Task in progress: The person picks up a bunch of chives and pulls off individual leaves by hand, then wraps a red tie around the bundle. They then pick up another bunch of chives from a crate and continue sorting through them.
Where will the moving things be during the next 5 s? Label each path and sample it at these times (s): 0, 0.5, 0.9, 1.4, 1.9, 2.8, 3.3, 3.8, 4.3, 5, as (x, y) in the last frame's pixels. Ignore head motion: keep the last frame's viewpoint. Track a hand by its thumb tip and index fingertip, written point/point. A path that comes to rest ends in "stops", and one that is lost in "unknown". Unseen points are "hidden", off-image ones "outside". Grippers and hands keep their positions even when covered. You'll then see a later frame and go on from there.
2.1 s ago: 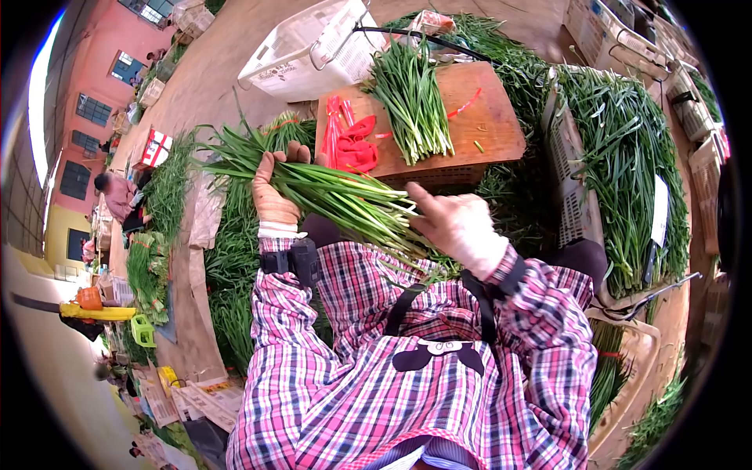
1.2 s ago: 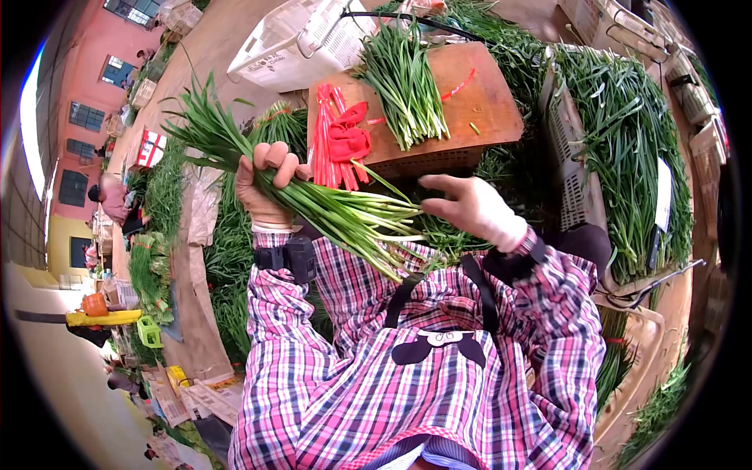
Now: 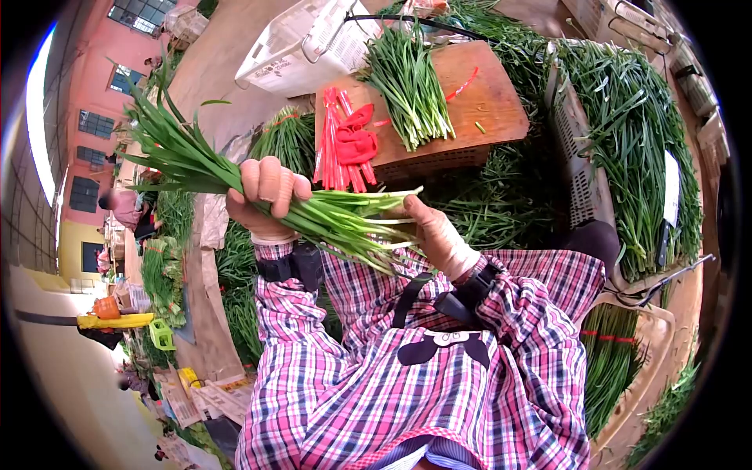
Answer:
small bunch of trimmed chives: (288, 203) (294, 206) (318, 205) (316, 220) (304, 179) (394, 151) (424, 113) (484, 129) (472, 135) (470, 140)
left hand: (232, 194)/(250, 201) (231, 194)/(257, 204) (261, 188)/(277, 201) (241, 204)/(256, 214) (259, 144)/(273, 156) (383, 116)/(393, 126) (433, 95)/(443, 95) (435, 163)/(470, 172) (456, 186)/(472, 191) (457, 182)/(481, 191)
right hand: (405, 205)/(388, 208) (399, 213)/(390, 214) (431, 208)/(423, 204) (460, 208)/(448, 201) (529, 159)/(596, 74) (521, 165)/(537, 132) (436, 189)/(446, 136) (485, 111)/(463, 108) (489, 172)/(473, 182) (478, 186)/(475, 191)

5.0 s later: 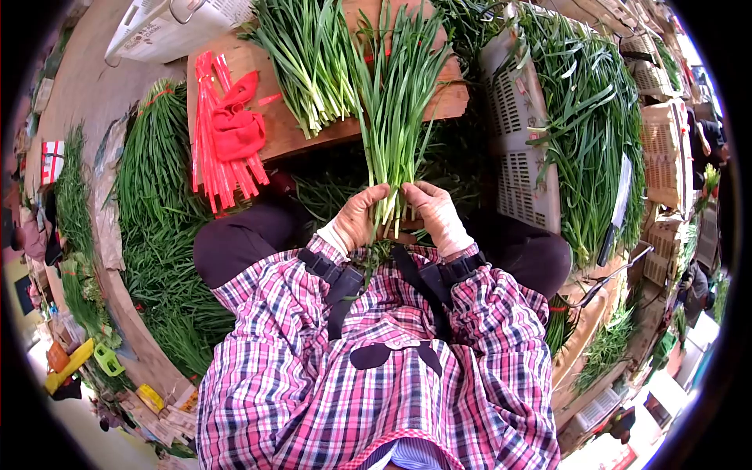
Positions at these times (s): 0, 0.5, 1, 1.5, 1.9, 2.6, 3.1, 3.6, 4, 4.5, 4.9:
small bunch of trimmed chives: (396, 123) (397, 118) (398, 115) (401, 110) (402, 110) (399, 107) (398, 106) (405, 115) (406, 106) (404, 146) (344, 175)
left hand: (381, 184)/(410, 190) (390, 179)/(419, 189) (388, 183)/(416, 192) (401, 195)/(401, 202) (401, 197)/(399, 200) (403, 194)/(403, 201) (397, 184)/(411, 201) (380, 173)/(412, 196) (399, 194)/(407, 201) (359, 235)/(358, 244) (285, 303)/(283, 304)
right hand: (407, 185)/(401, 186) (400, 262)/(394, 260) (437, 197)/(433, 197) (430, 173)/(420, 188) (516, 149)/(498, 143) (384, 161)/(394, 143) (399, 141)/(401, 145) (456, 197)/(459, 188) (417, 196)/(421, 177) (386, 222)/(374, 202) (348, 373)/(337, 363)

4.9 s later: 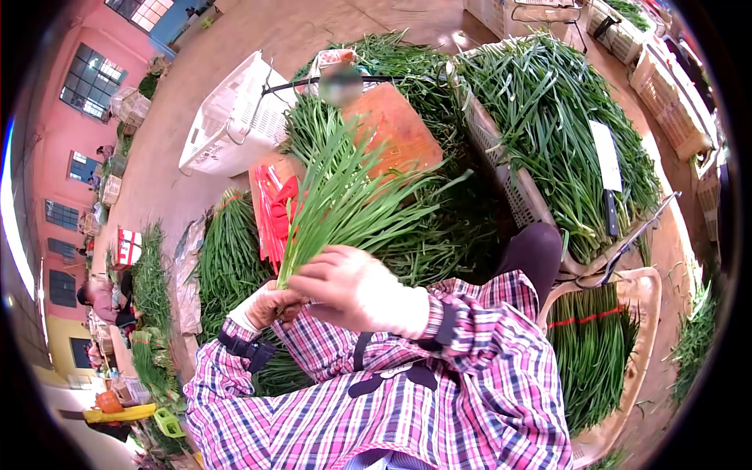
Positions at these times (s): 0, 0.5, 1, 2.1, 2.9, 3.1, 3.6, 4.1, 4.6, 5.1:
small bunch of trimmed chives: (333, 214) (289, 248) (346, 219) (397, 65) (322, 118) (321, 140) (324, 143) (332, 142) stops
left hand: (302, 296)/(303, 301) (262, 315)/(270, 320) (324, 290)/(326, 295) (335, 236)/(335, 223) (295, 195)/(299, 188) (294, 196)/(298, 191) (297, 198)/(299, 191) (288, 189)/(292, 181) (329, 137)/(336, 128) (336, 142)/(343, 139)
right hand: (317, 312)/(297, 281) (447, 220)/(456, 212) (360, 239)/(328, 232) (365, 98)/(371, 74) (310, 124)/(313, 125) (311, 140)/(314, 139) (315, 136)/(329, 118) (376, 160)/(378, 151) (334, 169)/(331, 161) (343, 257)/(341, 249)

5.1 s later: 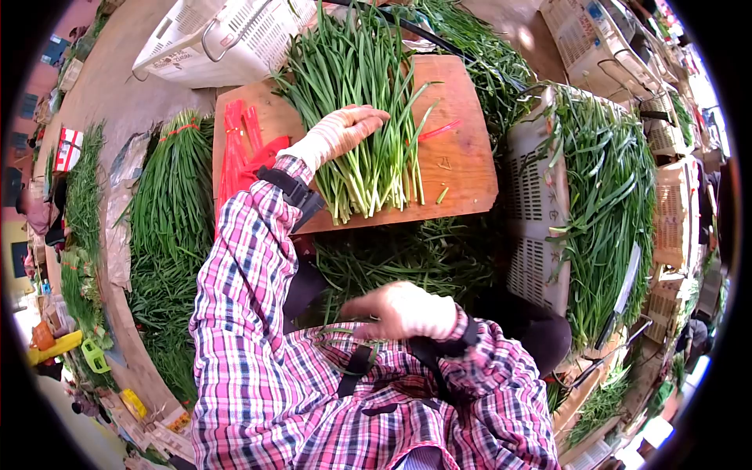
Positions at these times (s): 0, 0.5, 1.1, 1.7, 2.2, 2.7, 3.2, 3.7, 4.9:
cleaver with black handle: (625, 289) (625, 289) (627, 296) (626, 327) (490, 128) (460, 125) stops
large bunch of untrimmed chives: hidden hidden hidden hidden hidden hidden (610, 188) (599, 185) (634, 192)
left hand: (378, 125)/(386, 120) (344, 136)/(346, 139) (486, 279)/(467, 291) (432, 261)/(431, 267) (413, 234)/(418, 243) (434, 205)/(439, 200) (593, 195)/(591, 189) (607, 140)/(604, 137) (612, 148)/(615, 145)
right hand: (358, 321)/(352, 300) (366, 307)/(362, 297) (599, 330)/(625, 313) (624, 332)/(640, 319) (507, 178)/(516, 159) (496, 170)/(509, 136) (607, 166)/(633, 144) (618, 178)/(638, 161) (650, 203)/(674, 166)

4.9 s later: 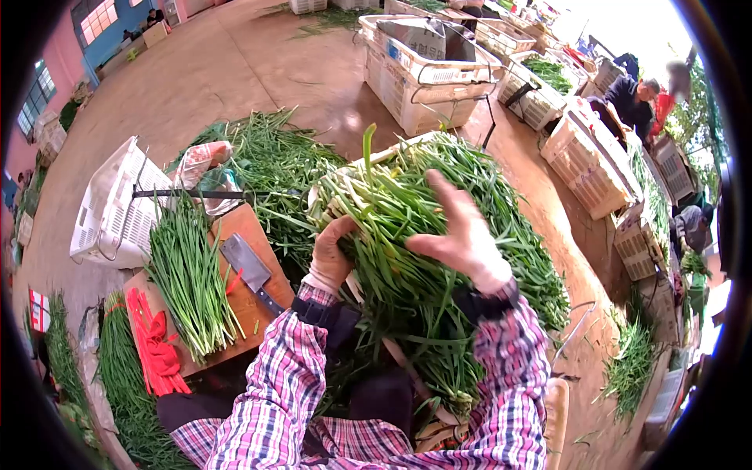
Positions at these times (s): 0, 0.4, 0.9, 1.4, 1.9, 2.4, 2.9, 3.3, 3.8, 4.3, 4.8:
large bunch of untrimmed chives: (399, 247) (421, 273) (391, 291) (385, 328) (391, 342) (392, 338) (251, 315) (197, 360) (170, 409) (192, 440) (147, 407)
left hand: (348, 222)/(358, 213) (349, 287)/(344, 260) (338, 270)/(348, 252) (331, 287)/(341, 257) (310, 298)/(318, 262) (284, 296)/(302, 259) (96, 297)/(106, 274) (71, 349)/(74, 329) (77, 409)/(76, 396) (108, 441)/(106, 428) unknown
right hand: (408, 251)/(433, 178) (367, 291)/(373, 243) (387, 302)/(405, 243) (370, 271)/(360, 255) (362, 282)/(351, 272) (398, 246)/(396, 232) (478, 250)/(487, 217) (228, 427)/(215, 398) (274, 462)/(262, 447) outside (345, 425)/(338, 412)

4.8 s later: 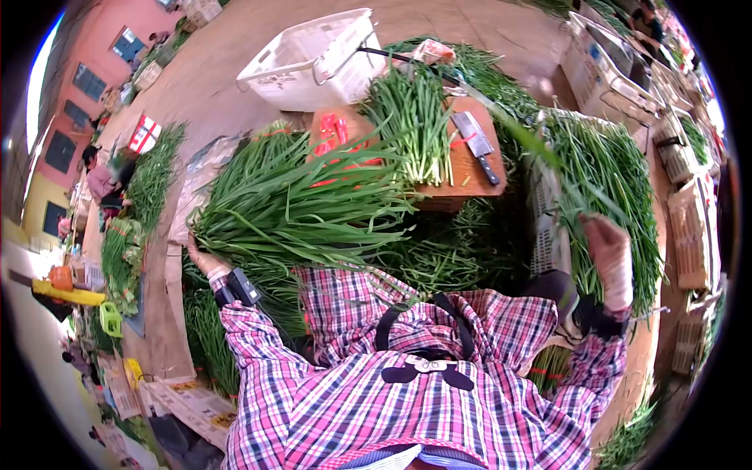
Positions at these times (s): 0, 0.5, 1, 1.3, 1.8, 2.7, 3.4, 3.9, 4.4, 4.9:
large bunch of untrimmed chives: (294, 209) (295, 193) (340, 157) (407, 194) (476, 236) (522, 167) (484, 108) (505, 113) (423, 185) (316, 219)
left hand: (188, 233)/(198, 218) (188, 237)/(197, 224) (211, 205)/(223, 186) (279, 182)/(294, 164) (393, 251)/(403, 228) (493, 223)/(490, 163) (474, 146)/(475, 127) (487, 162)/(486, 100) (438, 206)/(442, 179) (240, 176)/(253, 174)
right hand: (587, 221)/(583, 212) (503, 155)/(497, 138) (373, 322)/(366, 276) (432, 226)/(367, 198) (518, 231)/(495, 208) (508, 180)/(512, 168) (475, 135)/(482, 119) (478, 145)/(487, 113) (407, 240)/(405, 200) (436, 269)/(434, 269)

